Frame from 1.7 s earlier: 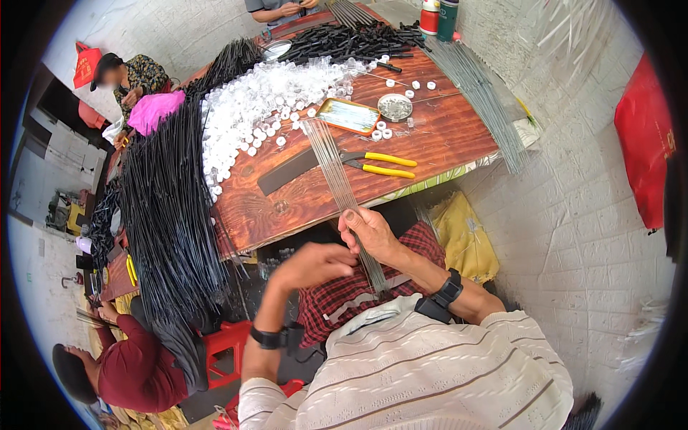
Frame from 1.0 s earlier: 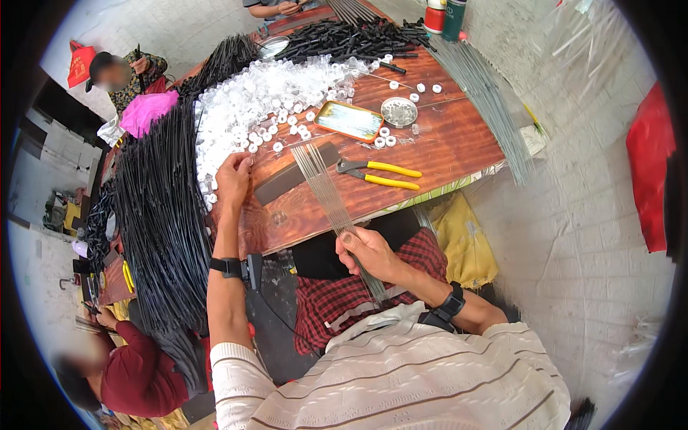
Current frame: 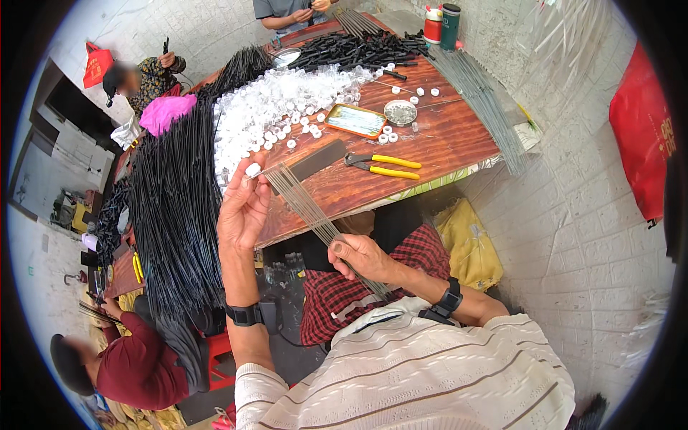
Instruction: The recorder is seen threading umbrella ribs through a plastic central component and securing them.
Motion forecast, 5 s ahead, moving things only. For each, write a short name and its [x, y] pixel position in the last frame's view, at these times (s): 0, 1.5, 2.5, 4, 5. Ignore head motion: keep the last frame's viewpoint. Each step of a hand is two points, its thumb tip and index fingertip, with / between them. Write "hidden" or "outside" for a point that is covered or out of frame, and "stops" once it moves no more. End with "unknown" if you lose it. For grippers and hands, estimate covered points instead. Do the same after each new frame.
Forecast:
bundle of thin metal umbrella ribs: [324, 228] [318, 234] [314, 234] [311, 241] [301, 244]
white plastic umbrella hub: [253, 170] [257, 178] [255, 182] [250, 190] [239, 193]
left hand: [246, 183]/[248, 158] [258, 183]/[258, 168] [247, 193]/[247, 169] [244, 206]/[239, 182] [246, 199]/[240, 180]
right hand: [335, 244]/[334, 261] [330, 244]/[328, 264] [331, 245]/[327, 268] [324, 256]/[324, 278] [313, 253]/[315, 270]

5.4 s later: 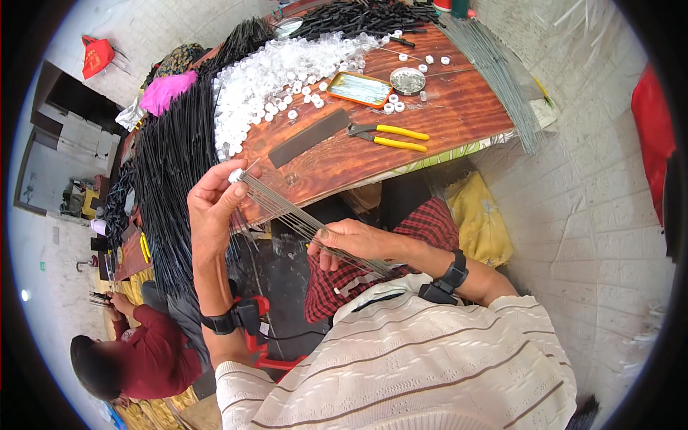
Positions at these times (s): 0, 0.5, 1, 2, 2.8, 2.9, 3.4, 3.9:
bundle of thin metal umbrella ribs: [304, 225] [301, 225] [299, 219] [306, 233] [310, 238] [311, 236] [296, 220] [300, 231]
white plastic umbrella hub: [237, 176] [224, 177] [235, 179] [236, 191] [237, 191] [238, 187] [239, 182] [239, 194]
left hand: [246, 185]/[243, 163] [236, 184]/[234, 166] [246, 187]/[243, 166] [249, 194]/[244, 176] [245, 209]/[238, 175] [249, 202]/[239, 171] [249, 190]/[238, 169] [248, 205]/[236, 178]
right hand: [318, 232]/[316, 255] [318, 237]/[311, 246] [300, 223]/[308, 209] [292, 222]/[305, 224] [295, 231]/[313, 235] [298, 225]/[314, 228] [297, 217]/[311, 218] [297, 222]/[312, 226]

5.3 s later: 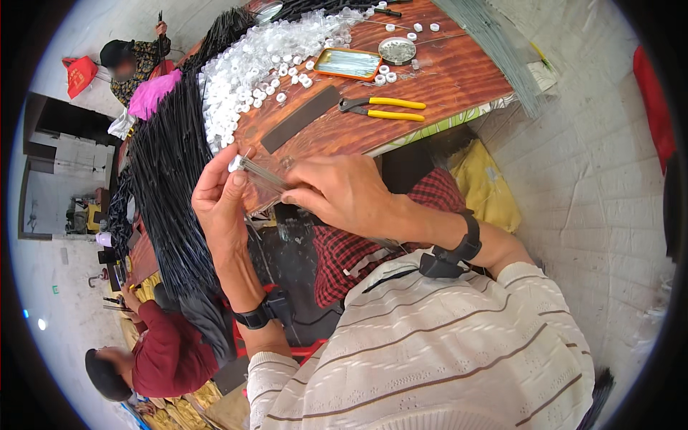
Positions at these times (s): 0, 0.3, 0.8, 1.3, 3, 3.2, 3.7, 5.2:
bundle of thin metal umbrella ribs: [279, 186] [320, 211] [320, 206] [325, 211] [321, 206] [321, 206] [321, 210] [326, 219]
left hand: [243, 171]/[231, 145] [245, 170]/[232, 143] [244, 170]/[235, 141] [244, 173]/[243, 138] [249, 165]/[239, 136] [247, 167]/[239, 139] stops
right hand: [294, 195]/[301, 185] [281, 182]/[287, 173] [281, 177]/[287, 174] [280, 180]/[288, 179] [284, 169]/[291, 164] [283, 171]/[290, 166] [282, 176]/[292, 174] [281, 186]/[291, 178]

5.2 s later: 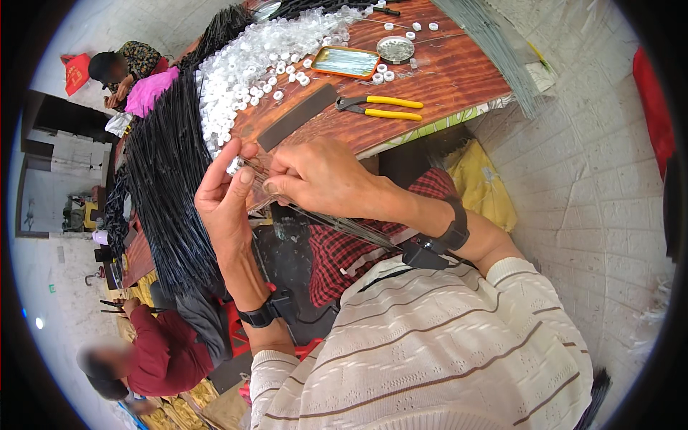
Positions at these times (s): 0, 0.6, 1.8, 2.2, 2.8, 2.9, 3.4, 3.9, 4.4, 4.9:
bundle of thin metal umbrella ribs: [320, 218] [323, 215] [321, 189] [319, 201] [323, 200] [321, 197] [328, 201] stops
white plastic umbrella hub: [235, 166] [238, 160] [254, 134] [267, 145] [263, 145] [256, 144] [260, 145] [262, 145] [266, 139] [267, 140]
yellow-handled pliers: [376, 106] [376, 106] [376, 106] [376, 106] [376, 106] [376, 106] [376, 107] [366, 95] [332, 94] [319, 96]
left hand: [250, 172]/[233, 142] [250, 168]/[236, 137] [270, 144]/[261, 118] [280, 148]/[273, 120] [277, 151]/[271, 126] [273, 152]/[267, 127] [278, 154]/[270, 123] [280, 152]/[271, 121] [286, 147]/[274, 114] [286, 148]/[276, 121]
right hand: [275, 185]/[285, 178] [291, 190]/[303, 183] [284, 138]/[282, 125] [276, 152]/[270, 139] [292, 153]/[282, 148] [289, 155]/[276, 148] [396, 126]/[399, 106] [392, 99]/[386, 115] [378, 93]/[366, 81] [367, 76]/[356, 65]

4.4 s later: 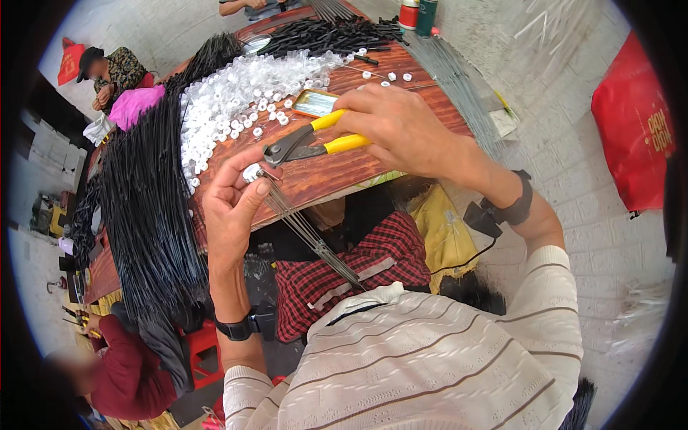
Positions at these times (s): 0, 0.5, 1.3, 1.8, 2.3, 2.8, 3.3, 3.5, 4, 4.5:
bundle of thin metal umbrella ribs: [310, 234] [309, 236] [309, 243] [308, 241] [308, 239] [321, 234] [306, 237] [297, 244] [285, 257] [279, 269]
white plastic umbrella hub: [253, 172] [253, 173] [254, 191] [254, 187] [255, 183] [276, 166] [241, 180] [221, 198] [201, 215] [195, 237]
yellow-handled pliers: [317, 137] [306, 137] [317, 156] [311, 163] [322, 148] [355, 155] [363, 155] stops
left hand: [271, 181]/[261, 149] [270, 182]/[262, 156] [262, 204]/[266, 166] unknown
right hand: [357, 139]/[348, 127] [350, 123]/[342, 112] [344, 167]/[333, 144] [327, 181]/[320, 160] [336, 158]/[342, 141] [363, 166]/[369, 152] [366, 256]/[347, 250] [356, 284]/[339, 280] [374, 365]/[367, 359] [417, 413]/[416, 399]

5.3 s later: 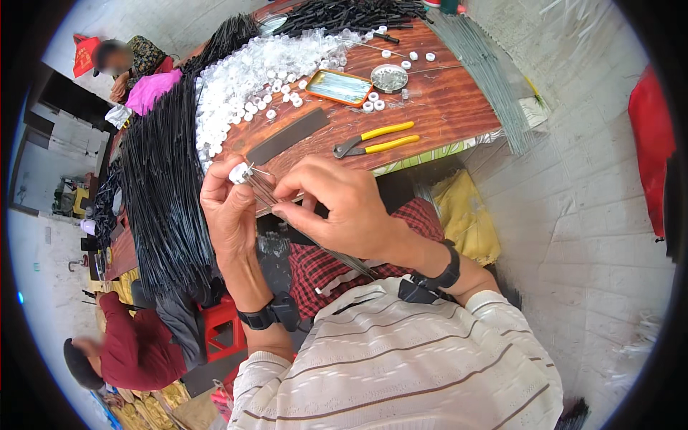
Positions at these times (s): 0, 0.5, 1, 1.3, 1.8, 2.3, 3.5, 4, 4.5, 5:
bundle of thin metal umbrella ribs: [304, 233] [309, 226] [310, 225] [309, 226] [308, 229] [285, 212] [260, 189] [240, 182] [269, 181] [267, 180]
white plastic umbrella hub: [240, 173] [244, 161] [244, 156] [242, 156] [242, 159] [239, 165] [235, 168] [210, 158] [242, 154] [239, 153]
left hand: [241, 190]/[236, 161] [251, 172]/[243, 149] [253, 167]/[244, 145] [251, 167]/[241, 144] [254, 169]/[242, 146] [250, 173]/[241, 150] [237, 183]/[238, 151] [216, 170]/[211, 140] [248, 167]/[243, 138] [243, 166]/[242, 138]
right hand: [287, 204]/[288, 192] [284, 195]/[289, 186] [285, 187]/[291, 180] [279, 190]/[286, 181] [281, 188]/[287, 184] [278, 194]/[283, 190] [276, 205]/[281, 199] [259, 194]/[265, 184] [283, 190]/[289, 182] [278, 192]/[284, 184]

